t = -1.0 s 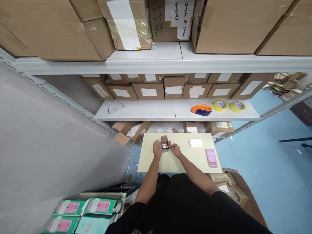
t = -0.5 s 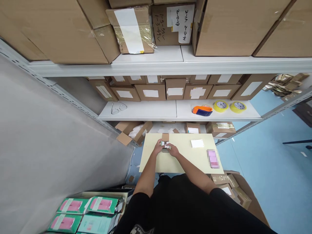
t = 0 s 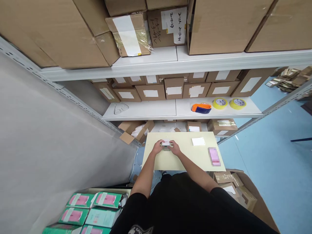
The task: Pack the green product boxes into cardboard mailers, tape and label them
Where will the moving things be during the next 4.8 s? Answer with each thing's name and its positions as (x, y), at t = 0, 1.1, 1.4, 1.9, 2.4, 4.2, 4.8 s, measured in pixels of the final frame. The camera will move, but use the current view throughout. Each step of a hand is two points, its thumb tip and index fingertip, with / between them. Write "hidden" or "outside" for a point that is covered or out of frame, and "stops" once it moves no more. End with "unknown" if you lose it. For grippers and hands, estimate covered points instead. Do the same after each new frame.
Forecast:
small green product box with white top: (166, 146) (155, 136) (153, 135) stops
orange and blue tape dispenser: (201, 109) (201, 109) (201, 109) (201, 109) (197, 107) (198, 158) (203, 159)
left hand: (163, 147)/(165, 143) (149, 134)/(148, 131) (146, 133)/(144, 130) (170, 122)/(168, 114) (190, 125)/(188, 117) (172, 158)/(170, 152) (152, 183)/(149, 173)
right hand: (168, 147)/(169, 143) (152, 135)/(152, 133) (154, 134)/(156, 132) (189, 128)/(191, 122) (204, 112)/(202, 104) (203, 158)/(201, 155) (172, 155)/(169, 148)

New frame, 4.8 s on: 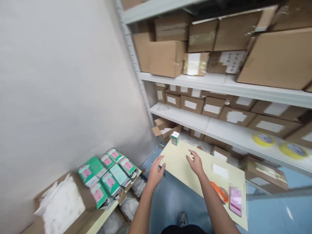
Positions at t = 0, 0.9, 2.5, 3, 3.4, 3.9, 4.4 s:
brown cardboard mailer with white labels: hidden outside outside outside outside outside (138, 187)
left hand: (164, 163)/(164, 156) outside outside outside outside outside (122, 183)/(126, 171)
right hand: (187, 156)/(187, 150) outside outside outside outside outside/(72, 213) (157, 196)/(161, 180)

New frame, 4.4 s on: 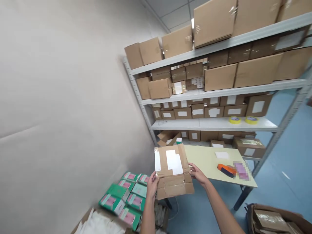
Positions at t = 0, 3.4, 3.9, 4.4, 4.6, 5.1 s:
brown cardboard mailer with white labels: (173, 170) (197, 150) stops
left hand: (159, 176)/(156, 170) (187, 142)/(185, 146) (189, 147)/(188, 148) (189, 147)/(188, 148) (189, 146)/(189, 146) (191, 150)/(191, 150)
right hand: (189, 172)/(186, 164) (207, 145)/(212, 147) (206, 148)/(210, 145) (204, 154)/(204, 149) (204, 155)/(205, 152) (203, 151)/(206, 147)

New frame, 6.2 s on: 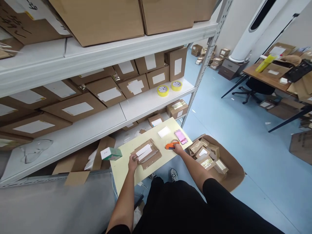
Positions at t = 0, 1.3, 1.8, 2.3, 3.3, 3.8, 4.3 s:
orange and blue tape dispenser: (171, 146) hidden (147, 152) (148, 153) (154, 146) stops
left hand: (137, 158)/(136, 156) (136, 147)/(140, 151) (138, 145)/(138, 143) (132, 149)/(133, 149) (129, 161)/(128, 163) (134, 160)/(134, 162) (140, 155)/(131, 153)

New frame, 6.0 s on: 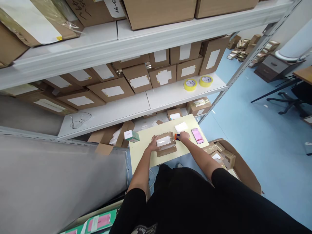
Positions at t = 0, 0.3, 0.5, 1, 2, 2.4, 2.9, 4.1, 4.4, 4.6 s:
orange and blue tape dispenser: (178, 137) (177, 136) (179, 141) (190, 142) stops
brown cardboard mailer with white labels: (165, 143) (166, 143) (166, 145) (166, 144) (161, 137) (160, 139) (161, 138) (165, 140) (159, 137) (158, 138)
left hand: (161, 151)/(158, 137) (161, 152)/(159, 137) (161, 153)/(159, 138) (162, 142)/(158, 137) (152, 141)/(145, 138) (154, 145)/(150, 140) unknown
right hand: (176, 137)/(181, 137) (176, 137)/(178, 136) (178, 139)/(181, 140) (178, 138)/(178, 137) (170, 133)/(171, 134) (170, 139)/(169, 136) (176, 144)/(172, 136) (179, 139)/(179, 134) (163, 142)/(159, 140) (161, 138)/(159, 134)

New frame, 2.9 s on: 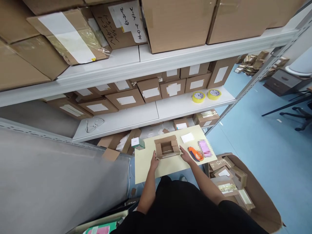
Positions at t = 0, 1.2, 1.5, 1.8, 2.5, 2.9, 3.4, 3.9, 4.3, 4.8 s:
brown cardboard mailer with white labels: (167, 147) (170, 149) (164, 145) (162, 146) (163, 150) (161, 172) outside outside outside outside
right hand: (182, 155)/(178, 146) (186, 149)/(186, 145) (169, 151)/(165, 149) (167, 147)/(165, 143) (171, 148)/(169, 140) (169, 159)/(166, 151) (142, 232)/(132, 222) outside outside outside

